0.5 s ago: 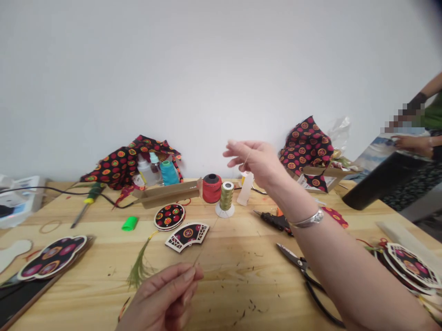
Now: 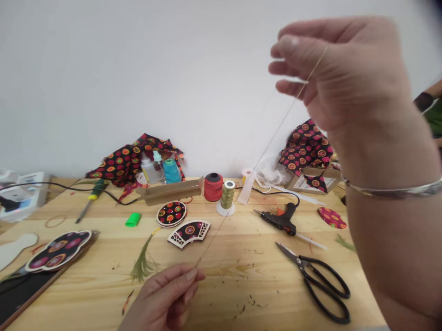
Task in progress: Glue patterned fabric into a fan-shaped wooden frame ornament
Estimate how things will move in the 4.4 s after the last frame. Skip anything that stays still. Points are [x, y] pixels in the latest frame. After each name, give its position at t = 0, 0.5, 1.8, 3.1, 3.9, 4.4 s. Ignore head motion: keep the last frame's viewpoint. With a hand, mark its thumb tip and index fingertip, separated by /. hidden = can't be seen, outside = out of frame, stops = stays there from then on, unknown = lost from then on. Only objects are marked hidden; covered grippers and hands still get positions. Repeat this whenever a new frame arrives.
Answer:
black-handled scissors: [309, 273] [309, 273] hidden [272, 313] [267, 303] hidden
thin green thread: [257, 167] [202, 271] [226, 275] [223, 267] hidden hidden
right hand: [284, 42]/[276, 40] [281, 151]/[262, 142] [285, 248]/[278, 246] outside [252, 323]/outside unknown

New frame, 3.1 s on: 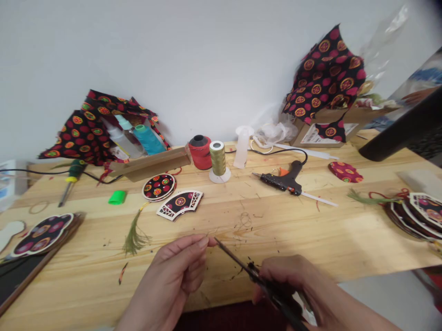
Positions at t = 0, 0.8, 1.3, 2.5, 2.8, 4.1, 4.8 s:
black-handled scissors: [266, 285] [258, 280] hidden [262, 285] [260, 292] [317, 232] [317, 232]
left hand: [212, 239]/[212, 244] [220, 248]/[219, 257] [221, 248]/[221, 258] [208, 243]/[211, 240] [219, 252]/[217, 256] [213, 234]/[215, 236] [204, 224]/[206, 226]
right hand: outside/[265, 311] [239, 303]/[260, 313] unknown

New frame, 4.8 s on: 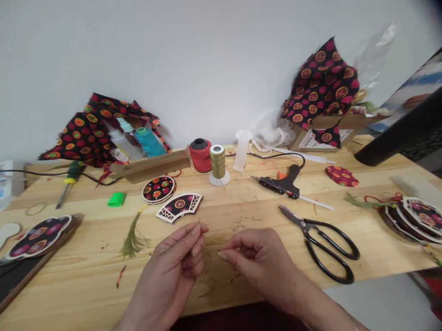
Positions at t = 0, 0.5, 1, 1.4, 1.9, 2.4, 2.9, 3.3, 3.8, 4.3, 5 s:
thin green thread: [209, 246] [218, 240] [218, 243] [219, 243] [220, 236] [223, 240] [227, 239] [234, 245] [243, 227] [250, 229] [221, 226]
left hand: [205, 227]/[206, 229] [219, 237]/[220, 234] [218, 234]/[224, 232] [218, 234]/[224, 231] [219, 236]/[223, 237] [228, 241]/[234, 251] [229, 246]/[231, 268] [239, 246]/[237, 276] [247, 230]/[250, 250] [259, 229]/[260, 235] [217, 228]/[221, 227]
right hand: [223, 252]/[220, 261] [231, 242]/[226, 259] [226, 249]/[224, 266] [222, 251]/[219, 265] [233, 238]/[226, 239] [228, 238]/[230, 244] [230, 231]/[223, 230] [231, 240]/[237, 248] [247, 223]/[249, 233] [252, 221]/[256, 233] [225, 226]/[205, 221]

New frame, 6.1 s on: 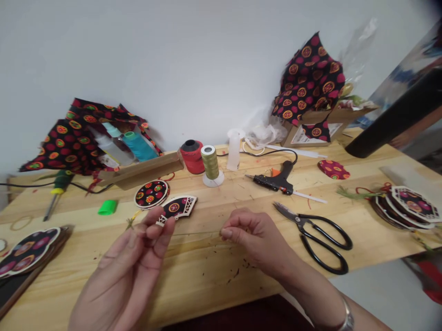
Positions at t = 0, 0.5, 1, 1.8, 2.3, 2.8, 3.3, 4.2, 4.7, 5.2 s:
black-handled scissors: [308, 231] [308, 231] [308, 231] [308, 231] [307, 227] [307, 229] [285, 260] [252, 271] [251, 270] hidden
thin green thread: [188, 234] [205, 245] [216, 261] [224, 249] [224, 242] [221, 240] [219, 240] hidden hidden [206, 235]
right hand: [222, 231]/[223, 240] [225, 236]/[225, 247] [225, 250]/[224, 269] [229, 243]/[231, 256] [304, 230]/[297, 220] [316, 237]/[306, 224] [293, 274]/[283, 252] [244, 304]/[251, 304] [247, 299]/[248, 315] unknown

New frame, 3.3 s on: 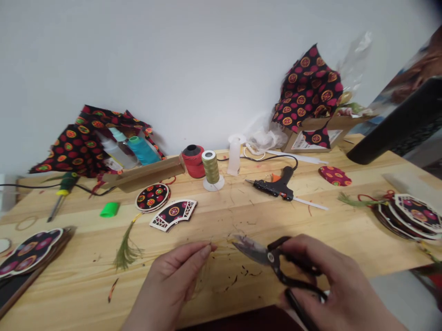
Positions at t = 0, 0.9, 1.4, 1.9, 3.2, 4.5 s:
black-handled scissors: [285, 268] [250, 279] [249, 278] hidden [321, 248] [321, 248]
thin green thread: [218, 246] hidden hidden [204, 240] [216, 246] [228, 243]
left hand: [211, 245]/[215, 248] [215, 253]/[222, 251] [218, 256]/[221, 253] [198, 240]/[198, 236] [208, 245]/[210, 247] [227, 245]/[223, 257]
right hand: [293, 283]/[282, 260] [241, 313]/[249, 313] [244, 308]/[245, 325] unknown

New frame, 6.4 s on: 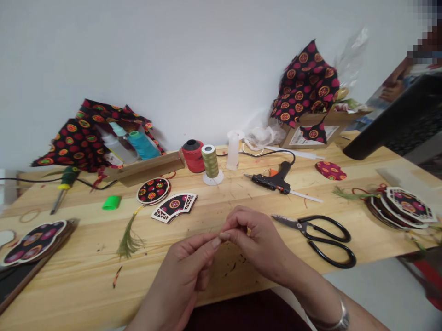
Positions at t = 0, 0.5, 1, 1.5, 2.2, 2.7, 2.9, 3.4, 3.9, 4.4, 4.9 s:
thin green thread: [220, 237] [219, 231] [221, 231] [214, 230] [209, 231] [209, 238] [207, 239] [219, 241] [211, 228] [210, 234] [211, 234]
left hand: [224, 237]/[226, 243] [220, 232]/[225, 241] [224, 236]/[226, 237] [213, 233]/[210, 240] [204, 233]/[203, 237] [205, 229]/[208, 231] [203, 229]/[204, 232] [220, 244]/[222, 251] [210, 233]/[212, 230] [213, 232]/[213, 227] [214, 233]/[214, 229]
right hand: [224, 231]/[225, 241] [228, 228]/[225, 236] [227, 225]/[227, 236] [230, 222]/[223, 224] [231, 225]/[227, 233] [227, 236]/[217, 246] [224, 244]/[214, 255] [218, 230]/[218, 245] [218, 231]/[218, 239] [214, 239]/[214, 250] [214, 243]/[215, 253]

